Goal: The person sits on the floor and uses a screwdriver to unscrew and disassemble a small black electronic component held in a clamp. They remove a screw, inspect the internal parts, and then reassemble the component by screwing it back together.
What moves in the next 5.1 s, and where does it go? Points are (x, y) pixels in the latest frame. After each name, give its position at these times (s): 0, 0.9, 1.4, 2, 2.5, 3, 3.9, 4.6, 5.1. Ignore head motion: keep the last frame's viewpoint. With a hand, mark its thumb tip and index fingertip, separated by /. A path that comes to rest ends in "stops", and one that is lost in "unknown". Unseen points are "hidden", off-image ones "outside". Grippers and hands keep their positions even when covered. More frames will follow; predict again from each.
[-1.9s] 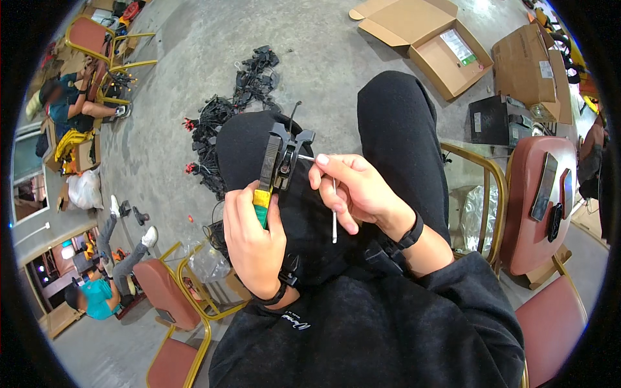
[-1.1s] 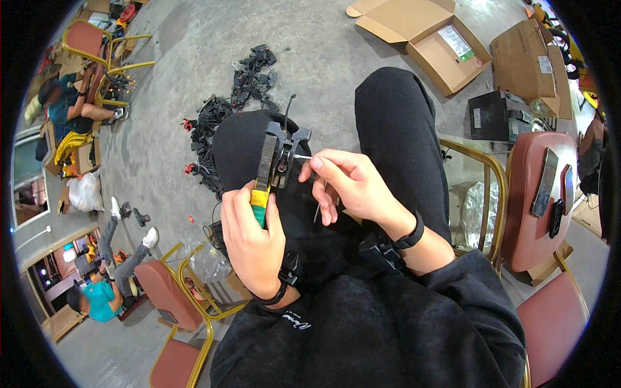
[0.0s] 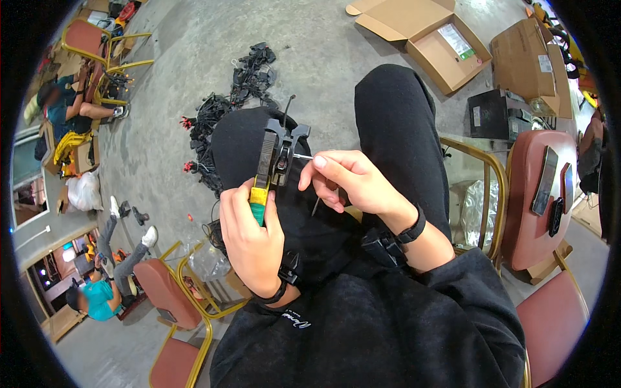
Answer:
silver hex keys on a ring: (325, 175) (327, 179) (313, 158) (324, 165) (311, 166) (324, 181) (312, 155) (312, 161) (325, 185)
right hand: (316, 157)/(304, 188) (317, 149)/(300, 181) (308, 163)/(305, 151) (311, 171)/(304, 162) (311, 165)/(299, 182) (317, 153)/(299, 181) (313, 156)/(301, 171) (310, 168)/(301, 167) (314, 156)/(298, 180)

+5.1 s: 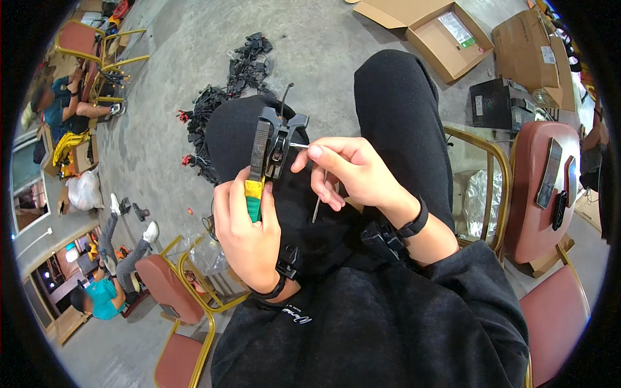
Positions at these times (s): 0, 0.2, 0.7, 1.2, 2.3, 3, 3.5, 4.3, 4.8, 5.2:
silver hex keys on a ring: (324, 176) (328, 175) (329, 175) (325, 175) (325, 174) (329, 178) (335, 173) (334, 174) (329, 157) (331, 156)
right hand: (312, 146)/(295, 171) (314, 144)/(297, 172) (315, 141)/(292, 168) (309, 150)/(295, 169) (308, 146)/(298, 174) (312, 144)/(293, 175) (317, 141)/(309, 174) (320, 138)/(304, 169) (307, 159)/(304, 146) (311, 159)/(310, 150)

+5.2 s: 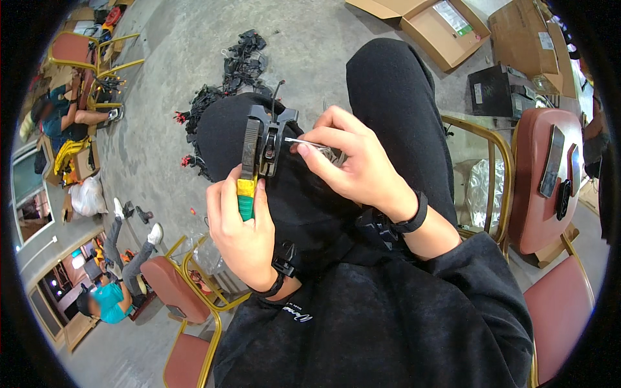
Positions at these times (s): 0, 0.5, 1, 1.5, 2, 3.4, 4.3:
pliers with green and yellow handles: (247, 178) (249, 176) (248, 175) (249, 175) (253, 192) hidden hidden
black electronic component with cable: (271, 140) (272, 138) (272, 137) (273, 136) (289, 135) (362, 132) (354, 129)
silver hex keys on a ring: (323, 149) (323, 166) (322, 165) (320, 147) (307, 155) (327, 152) (323, 150)
left hand: (258, 184)/(238, 171) (259, 184)/(240, 168) (259, 183)/(239, 168) (260, 183)/(240, 169) (267, 206)/(239, 196) (287, 175)/(295, 174) (289, 193)/(299, 192)
right hand: (302, 154)/(301, 144) (303, 137)/(292, 169) (302, 133)/(288, 163) (293, 161)/(297, 139) (281, 170)/(303, 145) (379, 118)/(334, 121) (372, 116)/(334, 119)

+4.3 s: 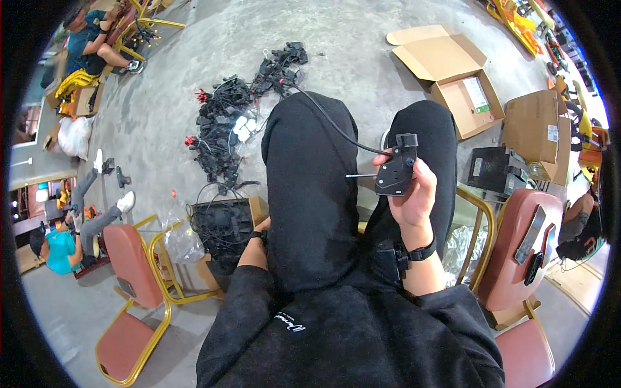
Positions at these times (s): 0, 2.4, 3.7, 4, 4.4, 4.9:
pliers with green and yellow handles: hidden (273, 235) (255, 280) hidden hidden hidden
black electronic component with cable: (397, 168) (422, 148) (575, 128) (403, 22) (316, 13) (329, 25)
silver hex keys on a ring: (365, 177) (390, 159) hidden (341, 57) (339, 48) (338, 42)
left hand: (281, 208)/(289, 211) (270, 228)/(276, 242) unknown
right hand: (417, 162)/(381, 154) (444, 137)/(403, 137) unknown

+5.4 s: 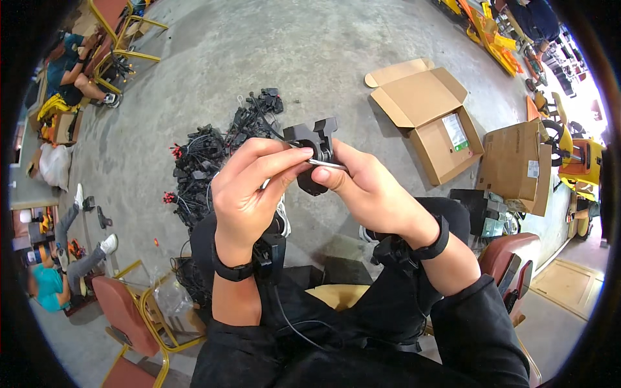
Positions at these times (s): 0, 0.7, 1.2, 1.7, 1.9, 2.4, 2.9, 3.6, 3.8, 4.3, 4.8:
black electronic component with cable: (313, 150) (311, 147) (311, 142) (302, 143) (305, 142) (301, 141) (296, 155) (275, 165) (275, 166) (279, 163) (282, 162)
silver hex keys on a ring: (328, 165) (332, 153) (334, 149) (321, 158) (325, 154) (319, 154) (310, 176) (332, 196) (337, 191) stops
left hand: (301, 166)/(302, 144) (302, 163)/(309, 142) (305, 155)/(304, 131) (300, 152)/(287, 154) (303, 162)/(292, 157) (295, 151)/(282, 163) (255, 136)/(274, 140) (257, 145)/(265, 149) (257, 145)/(265, 149) (259, 143)/(268, 148) (260, 141)/(270, 143)
right hand: (311, 169)/(320, 171) (314, 160)/(309, 173) (314, 157)/(309, 169) (306, 166)/(307, 173) (310, 164)/(310, 171) (305, 164)/(304, 173) (317, 173)/(300, 149) (293, 187)/(283, 160) (300, 171)/(293, 158) (297, 176)/(296, 162) (303, 173)/(302, 158)

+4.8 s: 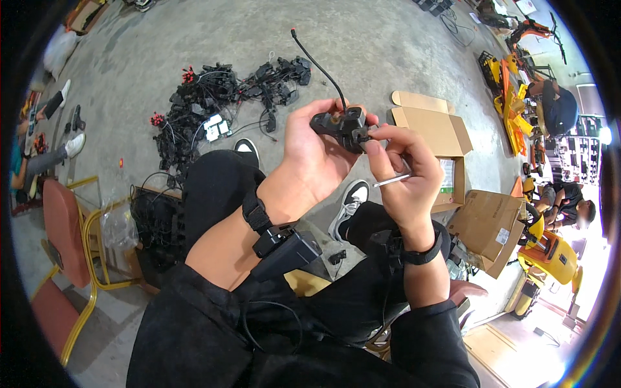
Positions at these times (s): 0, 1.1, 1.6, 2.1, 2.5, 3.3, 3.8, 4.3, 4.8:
black electronic component with cable: (343, 128) (333, 119) (339, 125) (329, 125) (330, 131) (287, 105) (309, 126) (314, 139) (311, 166)
silver hex keys on a ring: (395, 178) (373, 197) (379, 209) (370, 190) (358, 197) (415, 125) (347, 201) (344, 215) (342, 219)
small dark screw: (367, 138) (326, 160) hidden hidden hidden hidden hidden hidden hidden
left hand: (329, 99)/(343, 105) (318, 97)/(334, 101) (324, 102)/(342, 106) (317, 105)/(335, 114) (318, 109)/(326, 119) (277, 82)/(288, 87) (308, 98)/(317, 111) (319, 107)/(324, 122) (320, 135)/(320, 150)
right hand: (366, 148)/(373, 134) (343, 182)/(344, 168) (354, 177)/(351, 156) (356, 162)/(346, 139) (344, 164)/(345, 147) (397, 105)/(408, 93) (346, 177)/(336, 166) (344, 190)/(345, 185) (329, 208)/(320, 198)

